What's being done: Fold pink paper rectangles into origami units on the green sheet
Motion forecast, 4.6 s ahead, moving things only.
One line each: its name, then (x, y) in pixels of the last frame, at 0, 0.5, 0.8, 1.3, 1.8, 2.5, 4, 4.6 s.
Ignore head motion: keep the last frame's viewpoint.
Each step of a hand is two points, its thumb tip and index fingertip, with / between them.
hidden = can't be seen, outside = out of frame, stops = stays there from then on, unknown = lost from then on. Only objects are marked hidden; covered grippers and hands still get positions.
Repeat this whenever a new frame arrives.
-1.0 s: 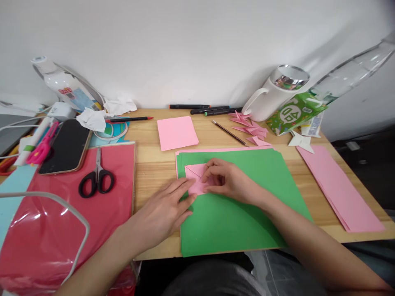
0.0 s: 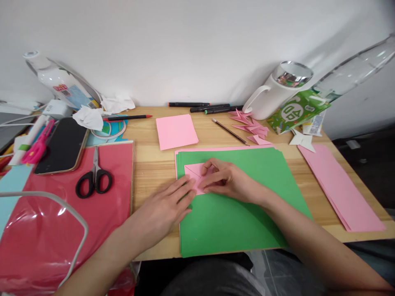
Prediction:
left hand: (190, 209)/(196, 194) (192, 207)/(196, 193) (192, 207)/(196, 194) (194, 212)/(197, 192) (198, 228)/(196, 192) (196, 229)/(197, 196) (188, 220)/(196, 200) (190, 209)/(194, 198)
right hand: (205, 191)/(200, 192) (206, 189)/(201, 183) (210, 190)/(204, 182) (213, 190)/(206, 183) (205, 185)/(204, 179) (204, 182)/(205, 183) stops

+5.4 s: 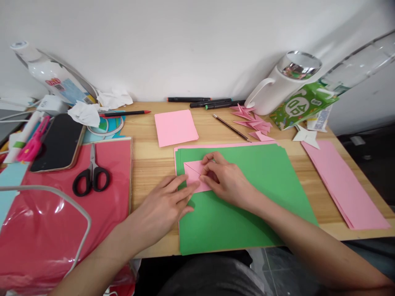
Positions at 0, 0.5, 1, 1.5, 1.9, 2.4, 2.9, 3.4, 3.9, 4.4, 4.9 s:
left hand: (194, 206)/(196, 198) (195, 198)/(199, 195) (193, 200)/(200, 192) (196, 205)/(205, 192) (190, 204)/(197, 195) (196, 215)/(203, 204) (197, 210)/(205, 192) (196, 209)/(206, 193) (194, 210)/(206, 196) (191, 210)/(206, 200) (192, 213)/(207, 202)
right hand: (204, 177)/(204, 178) (206, 193)/(205, 193) (206, 188)/(205, 188) (220, 189)/(224, 193) (217, 186)/(218, 190) (212, 190)/(203, 177) (205, 177)/(195, 165) stops

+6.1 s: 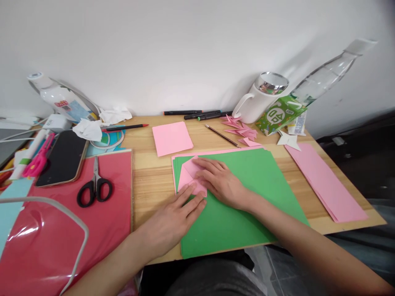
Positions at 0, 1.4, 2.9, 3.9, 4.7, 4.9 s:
left hand: (188, 215)/(205, 205) (181, 198)/(182, 200) (183, 194)/(190, 182) (189, 206)/(194, 198) (189, 208)/(194, 199) (188, 211)/(194, 200)
right hand: (202, 181)/(196, 179) (198, 193)/(191, 195) (206, 187)/(202, 191) (199, 190)/(202, 184) (201, 183)/(200, 186) (203, 183)/(202, 185)

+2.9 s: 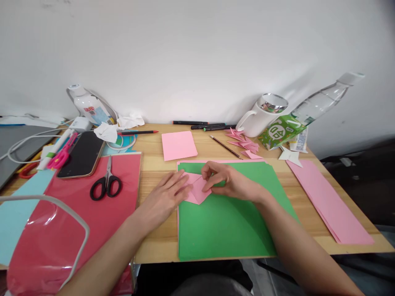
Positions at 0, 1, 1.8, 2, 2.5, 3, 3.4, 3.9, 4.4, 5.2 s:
left hand: (186, 197)/(193, 187) (191, 207)/(196, 202) (190, 210)/(195, 202) (189, 213)/(195, 204) (191, 218)/(194, 206) (187, 218)/(196, 204) (189, 218)/(197, 202) (191, 218)/(197, 201) (189, 218)/(197, 204) (194, 217)/(198, 203)

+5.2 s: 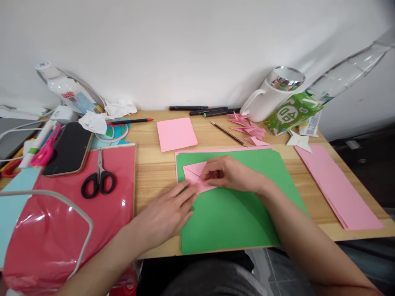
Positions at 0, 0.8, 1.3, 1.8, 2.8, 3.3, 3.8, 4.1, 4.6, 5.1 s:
folded pink origami paper: (198, 177) (197, 180) (197, 180) (198, 179) (201, 178) (200, 178) (197, 179) (188, 179) (173, 174) (179, 187)
left hand: (194, 212)/(198, 197) (188, 204)/(198, 182) (191, 205)/(196, 203) (195, 203)/(200, 196) (199, 208)/(201, 193) (199, 212)/(204, 193) (199, 211)/(206, 194) (189, 162)/(176, 149) (177, 159)/(174, 170) (181, 165)/(175, 183)
right hand: (206, 182)/(205, 183) (208, 192)/(201, 193) (208, 192)/(202, 193) (210, 189)/(202, 191) (232, 197)/(216, 196) (229, 197)/(210, 194) (206, 180)/(205, 171) (189, 173)/(184, 161) (177, 161)/(179, 164) (183, 162)/(182, 168)

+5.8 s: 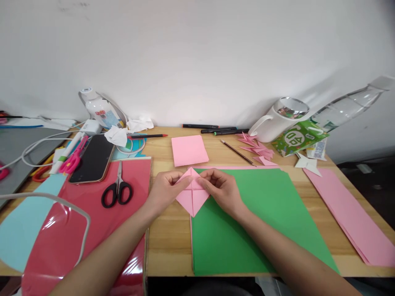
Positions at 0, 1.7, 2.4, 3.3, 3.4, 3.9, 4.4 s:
folded pink origami paper: (192, 192) (206, 192) (215, 196) (216, 193) (217, 195) (218, 195) (215, 193)
left hand: (194, 178)/(187, 188) (206, 191)/(201, 184) (208, 211)/(210, 196) (208, 203)/(211, 206) (207, 199)/(212, 200) (208, 203)/(209, 207) (208, 204)/(211, 209)

